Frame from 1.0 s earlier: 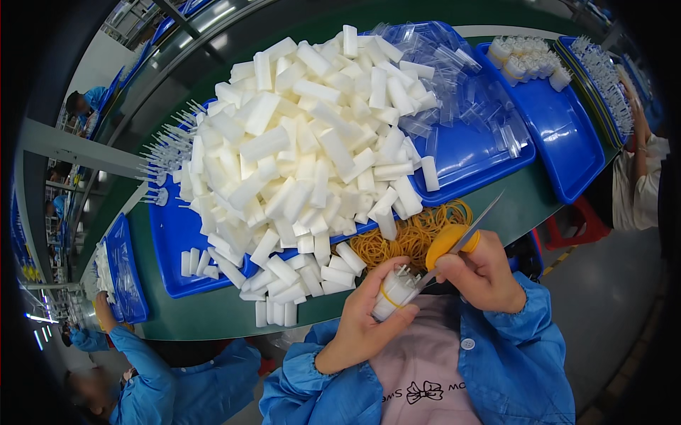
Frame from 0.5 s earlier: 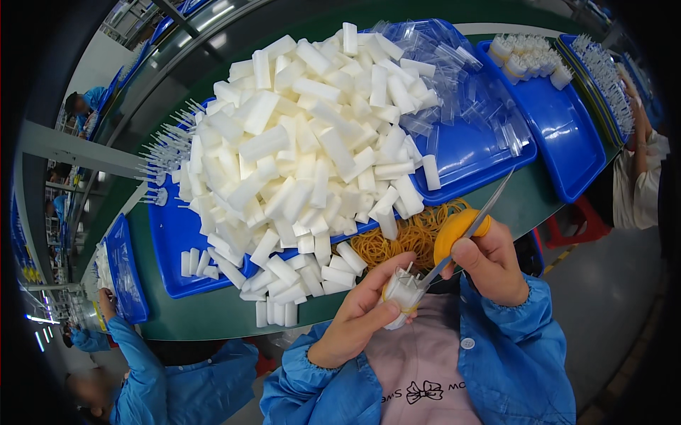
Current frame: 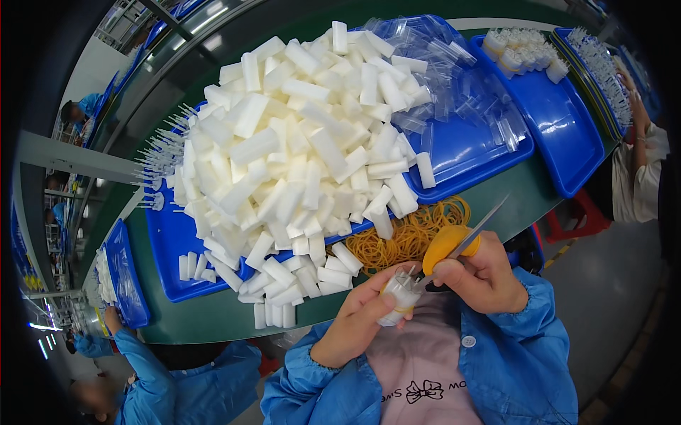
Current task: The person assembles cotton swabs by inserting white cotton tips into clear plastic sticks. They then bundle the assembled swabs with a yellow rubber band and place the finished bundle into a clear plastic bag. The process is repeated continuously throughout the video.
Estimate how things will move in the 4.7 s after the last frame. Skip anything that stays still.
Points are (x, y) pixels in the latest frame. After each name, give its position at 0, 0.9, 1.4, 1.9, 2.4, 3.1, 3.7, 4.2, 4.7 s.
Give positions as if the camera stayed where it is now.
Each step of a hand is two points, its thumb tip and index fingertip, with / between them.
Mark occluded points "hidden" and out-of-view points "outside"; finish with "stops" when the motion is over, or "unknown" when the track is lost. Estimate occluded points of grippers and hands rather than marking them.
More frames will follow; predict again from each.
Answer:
rubber-banded bundle of clear tubes with white inserts: (398, 299) (404, 302) (399, 305) (395, 299) (404, 293) (416, 299) (412, 292) stops
metal tweezers: (466, 242) (464, 235) (465, 231) (475, 249) (508, 190) stops
left hand: (392, 297)/(413, 268) (396, 298)/(424, 272) (381, 290)/(421, 274) (375, 282)/(412, 277) (381, 291)/(412, 255) (400, 296)/(425, 271) (398, 293)/(419, 259) (402, 297)/(420, 262) (412, 311)/(425, 262)
right hand: (443, 264)/(431, 260) (444, 262)/(430, 259) (451, 253)/(436, 253) (450, 267)/(442, 261) (528, 198)/(526, 183) (420, 324)/(423, 269) (415, 326)/(415, 260) (412, 326)/(412, 260) (413, 332)/(409, 262)

